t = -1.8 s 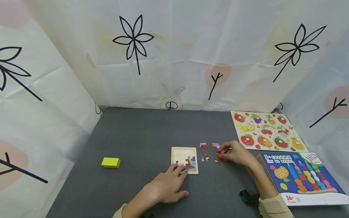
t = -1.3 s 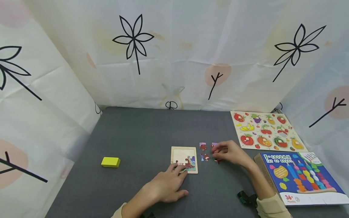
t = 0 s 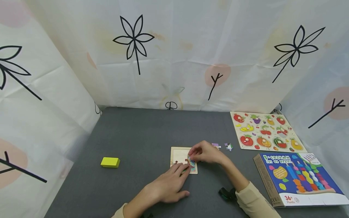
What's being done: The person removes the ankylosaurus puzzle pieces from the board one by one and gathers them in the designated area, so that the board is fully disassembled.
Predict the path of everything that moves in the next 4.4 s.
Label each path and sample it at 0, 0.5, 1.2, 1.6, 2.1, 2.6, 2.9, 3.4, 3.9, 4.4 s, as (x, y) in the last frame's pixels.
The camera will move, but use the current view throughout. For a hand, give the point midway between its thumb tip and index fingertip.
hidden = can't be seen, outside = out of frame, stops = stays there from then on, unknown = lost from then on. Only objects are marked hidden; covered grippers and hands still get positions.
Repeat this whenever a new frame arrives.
blue, purple and orange puzzle piece: (191, 160) (191, 160) (191, 160) (193, 161) (208, 160) (225, 157) (228, 157) (231, 159) stops
right hand: (190, 159) (189, 160) (190, 160) (195, 160) (211, 160) (226, 155) (228, 157) (231, 158) (233, 158) (229, 157)

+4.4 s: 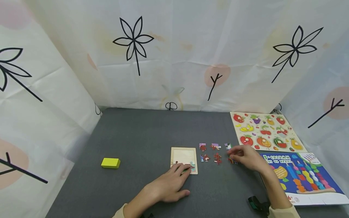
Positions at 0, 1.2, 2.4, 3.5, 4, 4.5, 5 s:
green and brown corner puzzle piece: (176, 163) (176, 163) (177, 166) (200, 165) (206, 172) stops
left hand: (190, 182) (186, 192) stops
right hand: (229, 157) (188, 159) (177, 165) (200, 163) (206, 170) stops

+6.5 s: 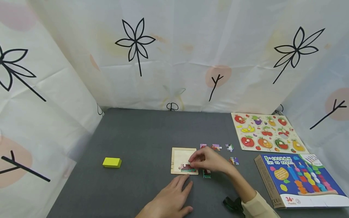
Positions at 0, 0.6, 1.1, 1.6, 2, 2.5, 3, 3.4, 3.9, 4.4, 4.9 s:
red-brown edge puzzle piece with green strip: (185, 168) (185, 168) (185, 168) (185, 168) (188, 167) (202, 170) (216, 170) (220, 173) (222, 174) stops
right hand: (190, 166) (182, 166) (182, 167) (184, 167) (188, 165) (201, 168) (216, 169) (219, 171) (221, 172) (221, 171) (213, 168)

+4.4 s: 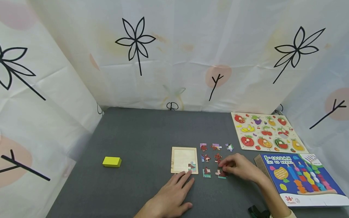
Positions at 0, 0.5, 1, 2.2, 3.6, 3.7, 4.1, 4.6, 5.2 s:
teal corner puzzle piece with brown patch: (192, 167) (192, 167) (192, 167) (192, 167) (214, 170) (217, 170) (227, 172) (235, 174) (239, 175)
right hand: (220, 170) (212, 168) (202, 165) (192, 165) (215, 168) (218, 168) (228, 169) (236, 171) (238, 174)

